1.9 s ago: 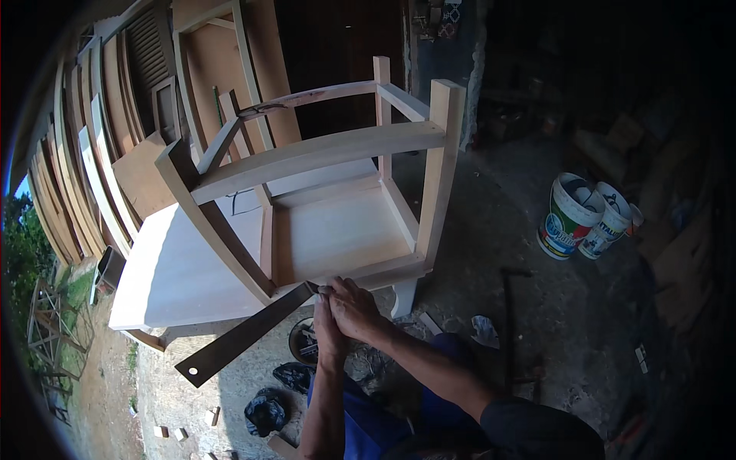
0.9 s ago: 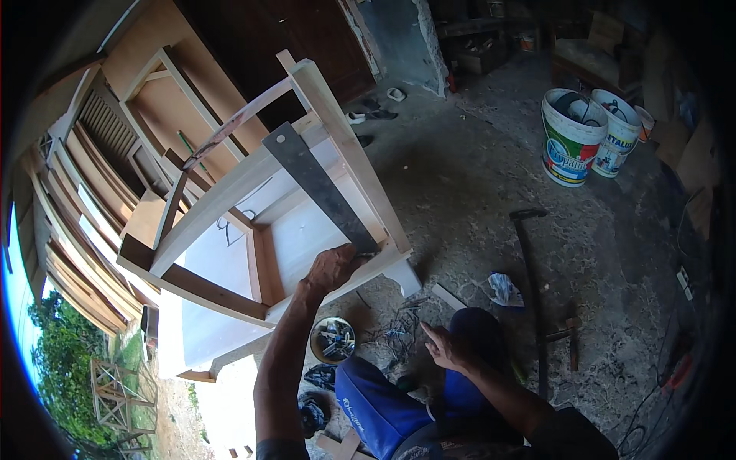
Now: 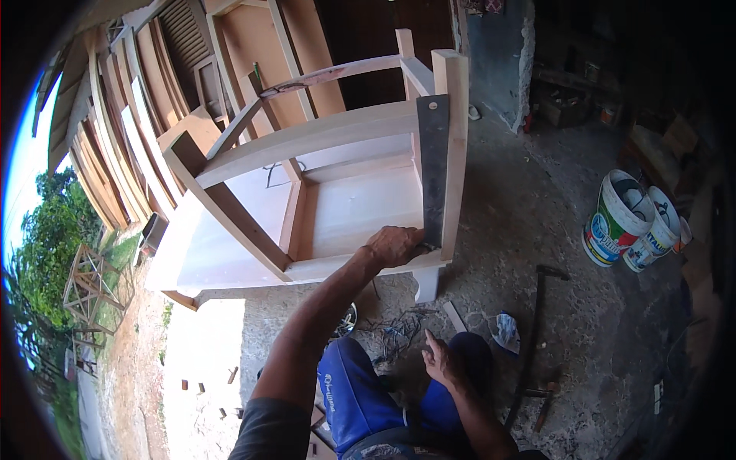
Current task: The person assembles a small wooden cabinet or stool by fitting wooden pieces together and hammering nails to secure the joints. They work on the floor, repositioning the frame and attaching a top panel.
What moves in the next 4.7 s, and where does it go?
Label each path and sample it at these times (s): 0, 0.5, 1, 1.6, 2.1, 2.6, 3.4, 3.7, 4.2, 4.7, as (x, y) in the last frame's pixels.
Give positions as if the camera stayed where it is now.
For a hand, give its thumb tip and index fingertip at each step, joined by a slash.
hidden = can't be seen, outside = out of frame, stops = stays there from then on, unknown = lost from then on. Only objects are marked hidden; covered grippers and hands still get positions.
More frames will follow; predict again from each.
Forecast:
metal try square: (434, 172) (530, 296) (517, 415) hidden hidden hidden hidden hidden hidden hidden
left hand: (423, 250)/(414, 241) (459, 349)/(457, 337) (366, 269)/(358, 248) (363, 274)/(356, 254) (352, 302)/(354, 289) (357, 405)/(358, 393) outside outside unknown
right hand: (424, 352)/(428, 331) (481, 334)/(487, 315) (537, 352)/(545, 354) (471, 361)/(481, 359) (457, 350)/(462, 336) (442, 389)/(440, 378) outside outside outside (93, 442)/(101, 441)

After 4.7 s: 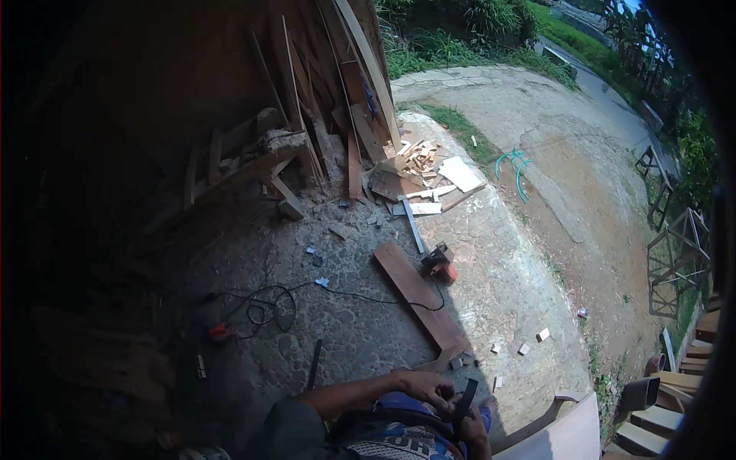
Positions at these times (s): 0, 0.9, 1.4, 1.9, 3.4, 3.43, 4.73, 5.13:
left hand: (444, 411)/(450, 401) (457, 400)/(455, 400) (433, 404)/(441, 393) (436, 398)/(444, 394) (423, 414)/(420, 410) (422, 415)/(420, 411) (431, 404)/(436, 403) (430, 400)/(437, 401)
right hand: (449, 407)/(447, 410) (504, 365)/(503, 374) (445, 407)/(434, 397) (454, 424)/(444, 397) (462, 426)/(438, 407) (465, 427)/(440, 409) (453, 423)/(448, 417) (458, 418)/(451, 413)

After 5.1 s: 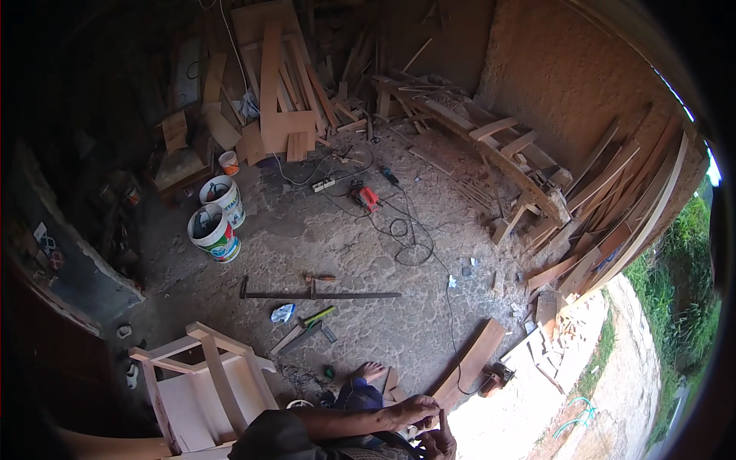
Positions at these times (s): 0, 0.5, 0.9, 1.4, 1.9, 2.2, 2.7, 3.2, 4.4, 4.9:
left hand: (440, 409)/(439, 415) (437, 414)/(434, 420) (440, 416)/(442, 420) outside outside outside unknown
right hand: (424, 439)/(423, 432) (422, 444)/(429, 425) (430, 442)/(447, 426) outside outside outside unknown

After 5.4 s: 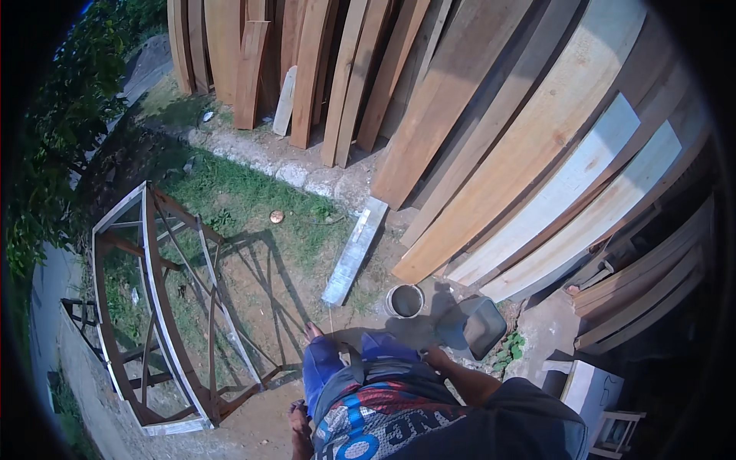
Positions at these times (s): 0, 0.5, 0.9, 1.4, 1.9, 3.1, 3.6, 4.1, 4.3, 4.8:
short pale wooden board: hidden hidden hidden hidden hidden (476, 168) (470, 182) (466, 163) (468, 160) (458, 82)
left hand: (303, 402)/(303, 400) (249, 336)/(250, 334) (224, 292)/(226, 291) (211, 225)/(214, 228) (267, 140)/(269, 142) (252, 162)/(250, 166) (232, 187)/(231, 193) (261, 165)/(261, 169) (261, 165)/(261, 170) (357, 160)/(363, 157)
right hand: (422, 356)/(420, 350) (351, 325)/(352, 324) (328, 285)/(333, 286) (300, 293)/(307, 292) (388, 194)/(403, 195) (457, 169)/(470, 169) (468, 164)/(472, 166) (474, 155)/(473, 158) (469, 159)/(470, 159) (444, 79)/(448, 84)

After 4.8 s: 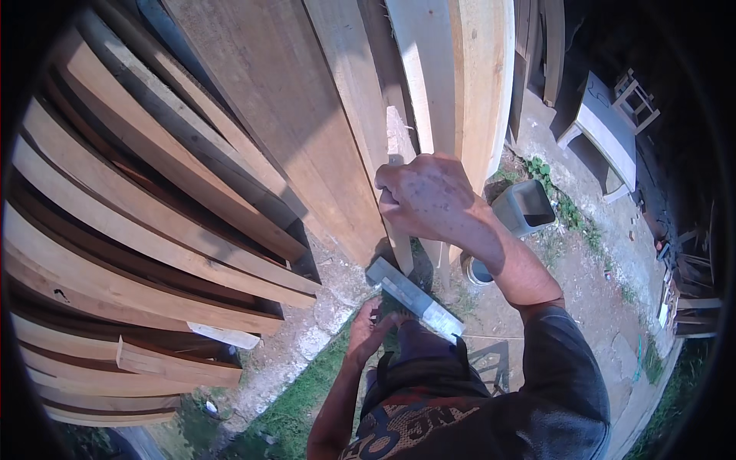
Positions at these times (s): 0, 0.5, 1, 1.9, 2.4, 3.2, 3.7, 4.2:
short pale wooden board: (405, 172) (253, 314) (226, 421) (224, 433) (250, 430) (224, 414) (188, 423) (160, 425)
left hand: (391, 314)/(382, 301) (295, 324)/(292, 319) (241, 388)/(216, 383) (257, 415)/(249, 403) (290, 399)/(287, 389) outside outside (151, 456)/(161, 449)
right hand: (393, 194)/(398, 190) (244, 316)/(202, 298) (271, 365)/(279, 342) (315, 392)/(328, 379) (331, 392)/(321, 378) (262, 392)/(259, 381) (212, 409)/(214, 397) (183, 418)/(184, 409)

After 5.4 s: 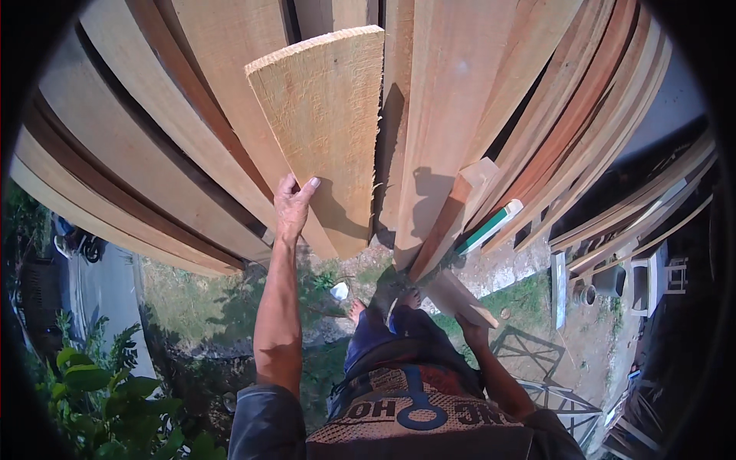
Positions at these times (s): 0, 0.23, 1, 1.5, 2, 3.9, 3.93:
short pale wooden board: (458, 299) (466, 307) (409, 252) (375, 228) (368, 227) hidden hidden
wide yellowish rough-edged plank: (328, 144) (271, 184) (264, 330) (270, 267) (277, 213) (642, 258) (641, 267)
left hand: (316, 182)/(309, 176) (271, 225)/(270, 209) (240, 288)/(255, 282) (256, 253)/(255, 241) (231, 192)/(222, 174) (671, 271)/(652, 265) (669, 274)/(651, 268)
right hand: (457, 318)/(463, 309) (459, 327)/(466, 318) (415, 280)/(416, 274) (392, 236)/(400, 217) (440, 381)/(437, 383) (521, 363)/(519, 361) (524, 362)/(523, 360)

